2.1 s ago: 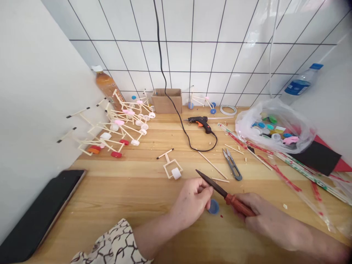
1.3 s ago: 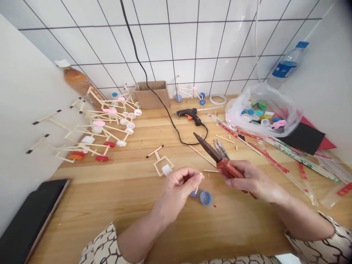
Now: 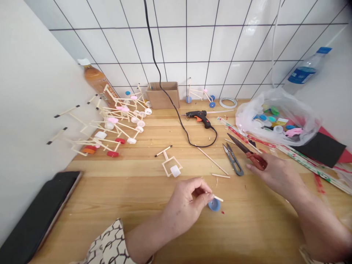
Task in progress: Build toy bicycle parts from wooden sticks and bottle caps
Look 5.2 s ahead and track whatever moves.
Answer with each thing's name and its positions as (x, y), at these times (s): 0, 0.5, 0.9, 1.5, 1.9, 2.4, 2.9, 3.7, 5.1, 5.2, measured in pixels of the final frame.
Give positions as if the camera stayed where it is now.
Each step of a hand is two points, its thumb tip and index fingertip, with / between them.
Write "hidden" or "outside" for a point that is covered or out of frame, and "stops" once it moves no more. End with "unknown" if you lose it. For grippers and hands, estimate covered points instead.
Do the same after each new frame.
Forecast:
short wooden stick: (215, 197) (212, 186) (212, 186) (214, 191) (219, 181) (216, 186) (220, 186) (221, 188) (221, 183) (224, 175)
blue bottle cap: (203, 195) (203, 195) (203, 195) (202, 194) (201, 193) (204, 197) (204, 179) (208, 185) stops
left hand: (213, 195)/(212, 200) (210, 186)/(206, 187) (208, 186)/(206, 189) (210, 188)/(210, 198) (206, 193)/(206, 186) (205, 202)/(204, 197) (207, 183)/(208, 176) (213, 189)/(210, 183) (208, 193)/(211, 184) (206, 191)/(211, 183)
right hand: (247, 163)/(256, 165) (247, 163)/(257, 163) (247, 162)/(248, 158) (220, 190)/(222, 198) (225, 181)/(225, 188) (224, 186)/(223, 192) (227, 187)/(226, 191) (226, 190)/(223, 196) (226, 181)/(227, 189) (231, 173)/(230, 178)

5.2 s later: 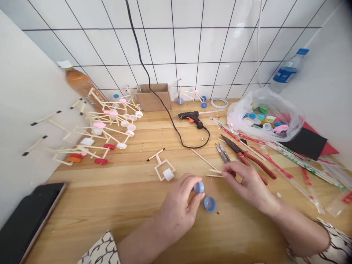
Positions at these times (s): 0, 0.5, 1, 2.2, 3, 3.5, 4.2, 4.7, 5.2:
red-handled pliers: (244, 155) (235, 148) (248, 146) (239, 139) stops
short wooden stick: (216, 176) (222, 163) stops
wooden axle stick: hidden hidden (228, 143) (215, 159) (208, 178) (210, 179) (205, 182) (207, 185) (208, 190)
blue bottle cap: (199, 188) hidden hidden (193, 175) (193, 179) (193, 178) (194, 179) (197, 180) (199, 189)
left hand: (200, 193)/(205, 184) (197, 197)/(207, 187) (197, 195)/(204, 189) (197, 179)/(196, 171) (199, 184)/(198, 172) (197, 184)/(199, 169) (196, 178)/(201, 173) (200, 183)/(202, 178) (204, 196)/(205, 183)
right hand: (225, 172)/(224, 178) (234, 156)/(232, 155) (247, 151)/(249, 146) (215, 157)/(215, 160) (212, 179)/(211, 185) (218, 181)/(213, 184) (213, 187)/(206, 187) (216, 190)/(206, 195) (213, 193)/(210, 204)

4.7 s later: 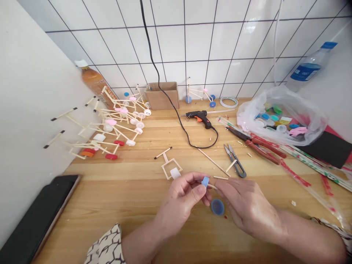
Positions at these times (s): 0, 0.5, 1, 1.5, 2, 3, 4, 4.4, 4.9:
wooden axle stick: (215, 188) (216, 193) (218, 195) (213, 195) (208, 195) (207, 194) (215, 195) stops
blue bottle cap: (205, 182) (207, 191) (207, 193) (210, 198) (209, 197) (207, 196) (204, 193) stops
left hand: (209, 185)/(211, 181) (213, 200)/(214, 185) (213, 202)/(213, 186) (216, 207)/(217, 191) (223, 211)/(217, 193) (219, 206)/(216, 192) (216, 203)/(213, 189) stops
right hand: (224, 194)/(214, 198) (221, 197)/(218, 208) (218, 199)/(222, 214) (216, 202)/(222, 217) (215, 203)/(216, 213) (221, 203)/(211, 204) (216, 197)/(222, 216) (221, 201)/(214, 204) (220, 201)/(221, 212)

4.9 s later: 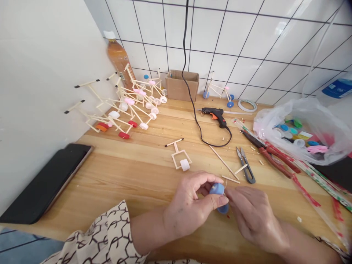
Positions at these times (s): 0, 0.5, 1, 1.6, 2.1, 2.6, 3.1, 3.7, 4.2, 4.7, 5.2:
wooden axle stick: (225, 193) (226, 193) (225, 193) (225, 193) (231, 192) (238, 193) (237, 193) (236, 185) (235, 184) (236, 179) (229, 203)
blue bottle cap: (217, 190) (217, 189) (217, 189) (217, 189) (220, 190) (222, 196) (220, 193) (219, 190) (219, 188) (227, 191) (230, 227)
left hand: (230, 201)/(227, 187) (229, 199)/(227, 187) (229, 199)/(226, 186) (234, 201)/(225, 186) (229, 198)/(227, 187) (234, 209)/(233, 199) (231, 205)/(228, 191) (231, 202)/(225, 189) (228, 199)/(224, 185) (226, 183)/(229, 188) (241, 214)/(230, 214)
right hand: (230, 201)/(229, 212) (228, 198)/(230, 211) (227, 196)/(232, 214) (229, 200)/(228, 210) (231, 193)/(228, 195) (234, 191)/(231, 195) (236, 193)/(232, 200) (236, 187)/(233, 183) (237, 185)/(236, 185) (238, 177)/(234, 177) (229, 189)/(220, 186)

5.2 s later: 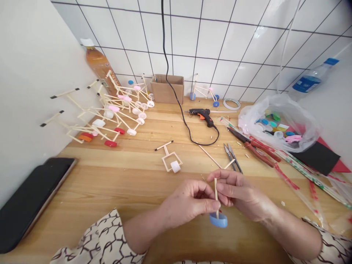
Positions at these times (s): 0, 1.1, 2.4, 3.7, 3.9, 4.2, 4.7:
wooden axle stick: (217, 197) (228, 175) (214, 189) (214, 184) hidden hidden hidden
blue bottle cap: (218, 219) (233, 188) hidden hidden hidden hidden hidden
blue bottle cap: hidden (215, 202) (207, 187) stops
left hand: (227, 205)/(218, 207) (219, 214)/(218, 205) (212, 196)/(214, 180) (213, 194)/(213, 177) (212, 193)/(215, 181) (213, 194)/(214, 178) (212, 193)/(212, 179)
right hand: (216, 184)/(209, 183) (228, 173)/(228, 176) (221, 192)/(214, 194) (219, 185)/(217, 191) stops

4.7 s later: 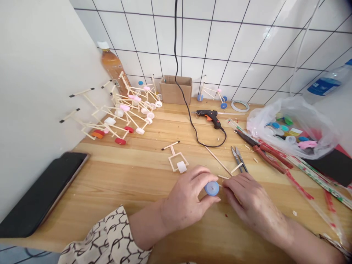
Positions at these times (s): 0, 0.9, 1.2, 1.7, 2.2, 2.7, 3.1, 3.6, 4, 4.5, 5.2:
wooden axle stick: hidden (224, 183) (221, 187) (219, 188) (219, 188) (220, 190) (219, 192) (218, 196) (218, 199) (216, 199) (214, 200)
blue bottle cap: (212, 188) (210, 180) (212, 179) (217, 185) (218, 185) (218, 186) (220, 197) (221, 200) (222, 200) (221, 200) (219, 201)
left hand: (219, 197)/(220, 181) (217, 188)/(216, 176) (215, 178)/(218, 175) (219, 185)/(222, 177) (222, 187)/(221, 177) (224, 193)/(223, 182) (229, 210)/(226, 193) (234, 214)/(229, 198) (233, 214)/(227, 197) (234, 215)/(230, 196) (227, 214)/(229, 203)
right hand: (227, 188)/(223, 194) (233, 189)/(226, 189) (228, 191)/(221, 191) (227, 193)/(220, 197) (229, 194)/(222, 198) (231, 196)/(223, 200) (229, 201)/(223, 208) (228, 204)/(223, 211) (230, 208)/(219, 207) (229, 205)/(219, 207) (227, 204)/(224, 214)

